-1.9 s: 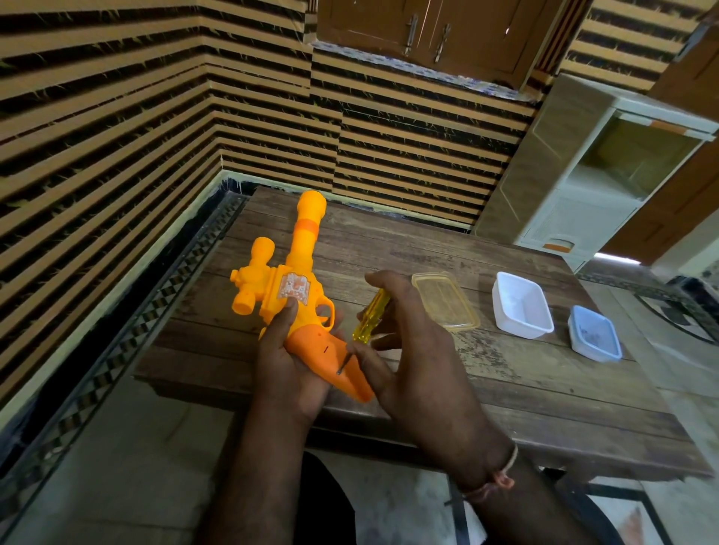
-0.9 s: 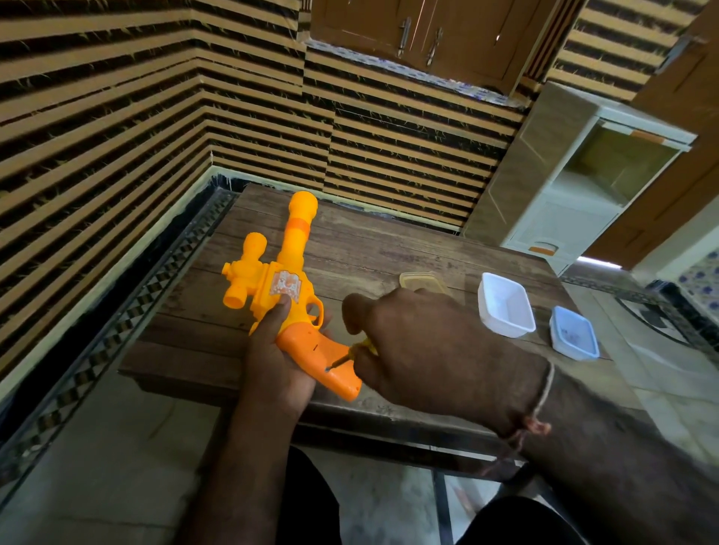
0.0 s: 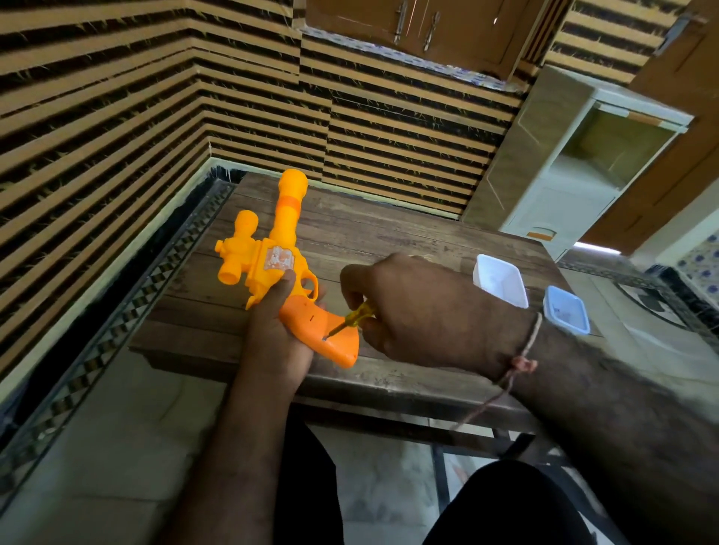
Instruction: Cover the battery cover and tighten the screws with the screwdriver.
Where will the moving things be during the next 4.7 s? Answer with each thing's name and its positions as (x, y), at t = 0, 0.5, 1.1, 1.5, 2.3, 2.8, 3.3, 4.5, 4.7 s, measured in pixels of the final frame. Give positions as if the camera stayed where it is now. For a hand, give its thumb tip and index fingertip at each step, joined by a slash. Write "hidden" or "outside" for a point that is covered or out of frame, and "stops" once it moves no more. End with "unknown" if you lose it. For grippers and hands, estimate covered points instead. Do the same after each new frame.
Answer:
orange and yellow toy gun: (277, 267) (290, 288) (296, 269) (289, 254) (285, 258) (284, 259) (283, 260) (274, 262) (277, 261)
yellow screwdriver: (352, 319) (388, 361) (380, 351) (376, 322) (365, 319) (361, 323) (372, 320) (356, 319) (364, 324)
left hand: (294, 274)/(294, 260) (338, 304)/(317, 283) (360, 318)/(341, 283) (345, 292)/(337, 268) (336, 295)/(324, 271) (337, 294)/(329, 276) (336, 292)/(326, 273) (321, 293)/(318, 275) (327, 292)/(323, 277)
right hand: (354, 316)/(347, 295) (388, 359)/(386, 333) (379, 334)/(396, 327) (379, 309)/(403, 312) (362, 310)/(379, 307) (355, 315)/(365, 303) (365, 319)/(364, 299) (344, 316)/(364, 306) (369, 323)/(358, 309)

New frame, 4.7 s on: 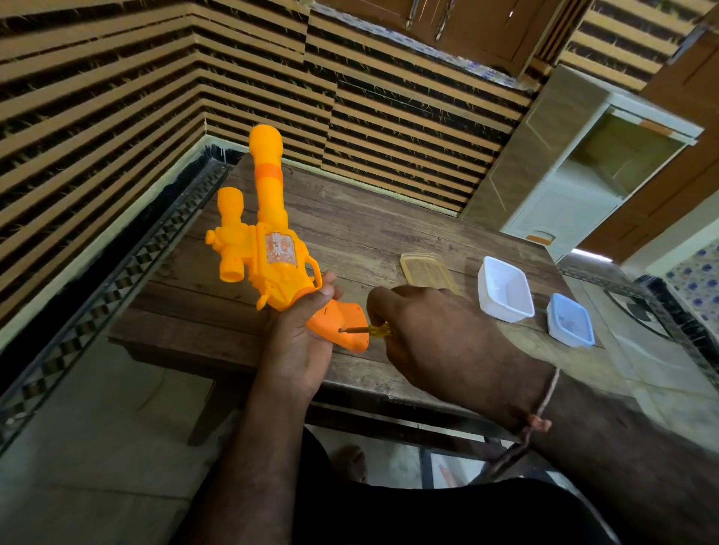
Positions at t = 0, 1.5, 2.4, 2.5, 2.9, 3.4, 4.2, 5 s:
right hand: (379, 328)/(368, 312) (362, 328)/(375, 319) (360, 328)/(366, 310) (368, 332)/(359, 307) (363, 335)/(362, 305) (362, 331)/(362, 306) (360, 333)/(364, 306) (368, 334)/(364, 307)

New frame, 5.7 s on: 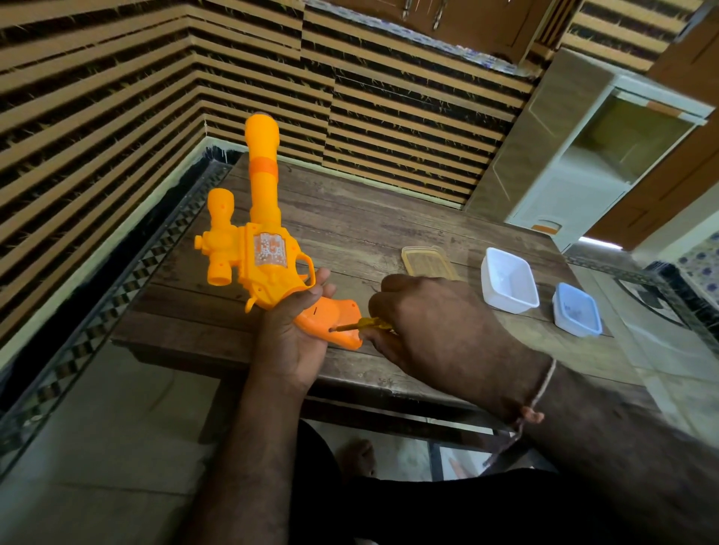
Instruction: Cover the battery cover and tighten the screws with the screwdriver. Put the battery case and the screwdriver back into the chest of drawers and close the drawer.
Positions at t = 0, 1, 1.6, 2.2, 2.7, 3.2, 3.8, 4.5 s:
orange and yellow toy gun: (267, 252) (269, 252) (267, 248) (272, 261) (267, 271) stops
yellow screwdriver: (365, 324) (368, 320) (416, 286) (356, 293) (340, 305) (412, 297) (394, 281) (394, 281)
white plastic container: (510, 280) (510, 280) (510, 280) (510, 280) (510, 280) (510, 280) (515, 278) (385, 279)
translucent yellow lid: (429, 264) (429, 264) (429, 264) (429, 264) (429, 264) (429, 264) (429, 264) (449, 264)
left hand: (319, 292)/(313, 266) (321, 290)/(314, 263) (320, 280)/(321, 260) (294, 271)/(300, 258) (245, 263)/(215, 248) (347, 274)/(338, 247) (411, 273)/(417, 250) (364, 257)/(394, 252)
right hand: (356, 325)/(368, 315) (353, 324)/(378, 312) (389, 314)/(416, 297) (319, 339)/(341, 292) (313, 354)/(340, 296) (430, 320)/(420, 298) (514, 301)/(512, 293) (457, 284)/(452, 279)

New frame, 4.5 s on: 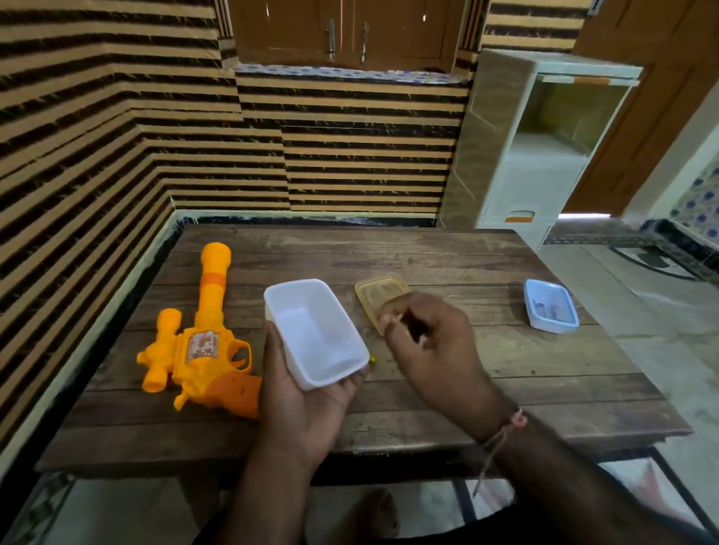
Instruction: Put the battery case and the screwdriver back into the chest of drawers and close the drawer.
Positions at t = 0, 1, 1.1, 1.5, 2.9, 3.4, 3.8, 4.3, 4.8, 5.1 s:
yellow screwdriver: (372, 360) (372, 360) (372, 360) (372, 360) (372, 360) (372, 360) (372, 360) (399, 346) (419, 328) (498, 322)
white plastic container: (316, 333) (322, 360) (320, 361) (301, 359) (475, 333) (508, 341) stops
translucent yellow lid: (382, 299) (346, 351) (343, 346) (325, 331) (478, 327) (515, 333) stops
small blue battery case: (550, 306) (550, 306) (550, 306) (550, 306) (550, 306) (547, 302) (548, 294) (475, 311) (484, 311) (484, 311)
left hand: (284, 317)/(321, 301) (295, 337)/(343, 318) (300, 337)/(348, 322) (311, 333)/(356, 321) (385, 332)/(406, 342) (411, 299)/(420, 315) (418, 309)/(417, 302) (351, 319)/(337, 318) (386, 316)/(372, 308) (443, 305)/(441, 316)
right hand: (383, 323)/(372, 321) (414, 349)/(400, 349) (400, 349)/(393, 354) (330, 341)/(347, 300) (495, 302)/(501, 322) (548, 299)/(581, 309) (563, 290)/(567, 311) (497, 304)/(503, 329) (531, 303)/(540, 337) (517, 286)/(498, 319)

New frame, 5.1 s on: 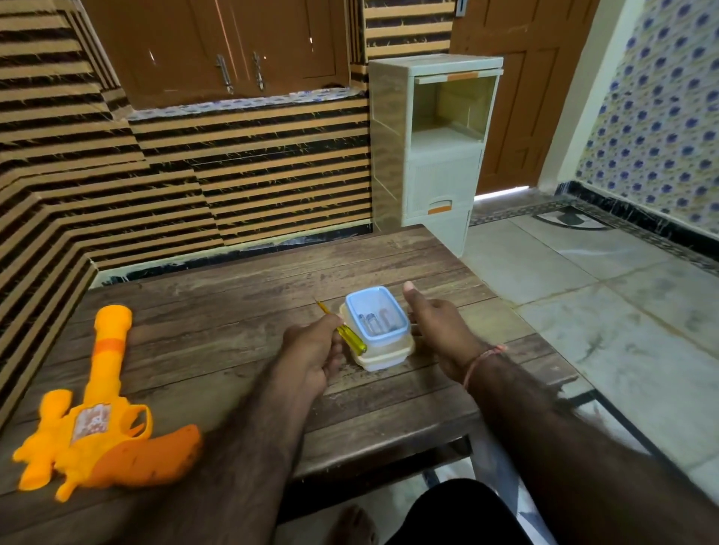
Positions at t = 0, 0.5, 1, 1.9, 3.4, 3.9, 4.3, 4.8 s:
yellow screwdriver: (345, 331) (341, 332) (287, 299) (278, 59) outside outside (452, 33) (425, 51)
white plastic container: (382, 354) (370, 367) (316, 371) outside outside outside (485, 34) (453, 53)
translucent yellow lid: (376, 347) (370, 362) (308, 369) hidden outside outside (484, 9) (446, 44)
small blue battery case: (376, 315) (369, 316) (325, 305) (310, 29) outside outside (482, 20) (456, 37)
left hand: (343, 316)/(341, 328) (343, 305)/(356, 314) (300, 289)/(315, 299) (280, 22)/(289, 74) outside outside (459, 22)/(463, 35) (431, 40)/(430, 52)
right hand: (401, 283)/(394, 317) (367, 310)/(378, 318) (327, 306)/(324, 282) outside/(300, 8) outside outside (481, 12)/(475, 24) (457, 31)/(454, 35)

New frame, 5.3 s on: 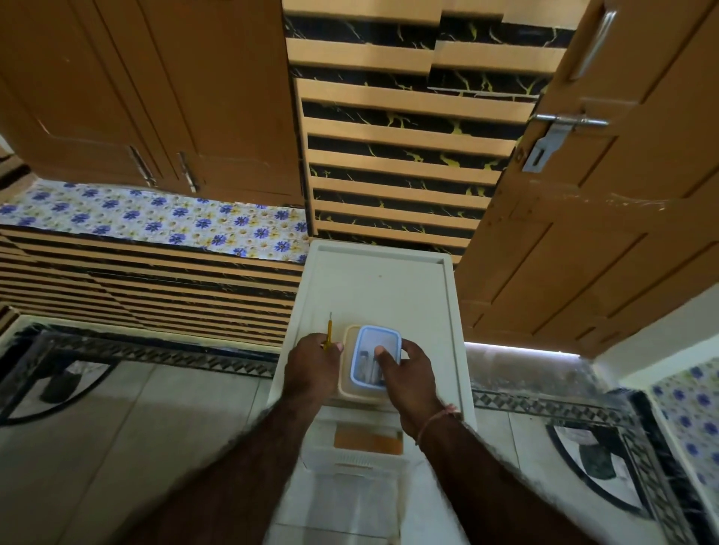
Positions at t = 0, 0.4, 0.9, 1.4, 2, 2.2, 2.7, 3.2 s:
yellow screwdriver: (329, 333) (335, 366) (335, 366) (335, 366) (340, 338) (348, 341) (367, 332) (355, 383)
white plastic container: (357, 384) (360, 379) (360, 379) (360, 379) (362, 384) (376, 381) (387, 382) (381, 438)
translucent yellow lid: (349, 366) (350, 362) (350, 362) (350, 362) (349, 363) (360, 362) (376, 377) (369, 413)
small blue battery case: (375, 356) (377, 355) (377, 355) (377, 355) (375, 351) (383, 345) (392, 348) (398, 405)
left hand: (338, 339)/(329, 341) (325, 373)/(328, 392) (333, 462)/(336, 441) (341, 461)/(333, 450) (336, 373)/(335, 343) (353, 368)/(358, 351) (364, 364)/(365, 357) (348, 400)/(360, 388)
right hand: (378, 344)/(391, 338) (365, 462)/(371, 454) (385, 470)/(387, 455) (375, 456)/(383, 441) (378, 349)/(380, 371) (389, 344)/(388, 355) (404, 348)/(394, 354) (393, 422)/(382, 404)

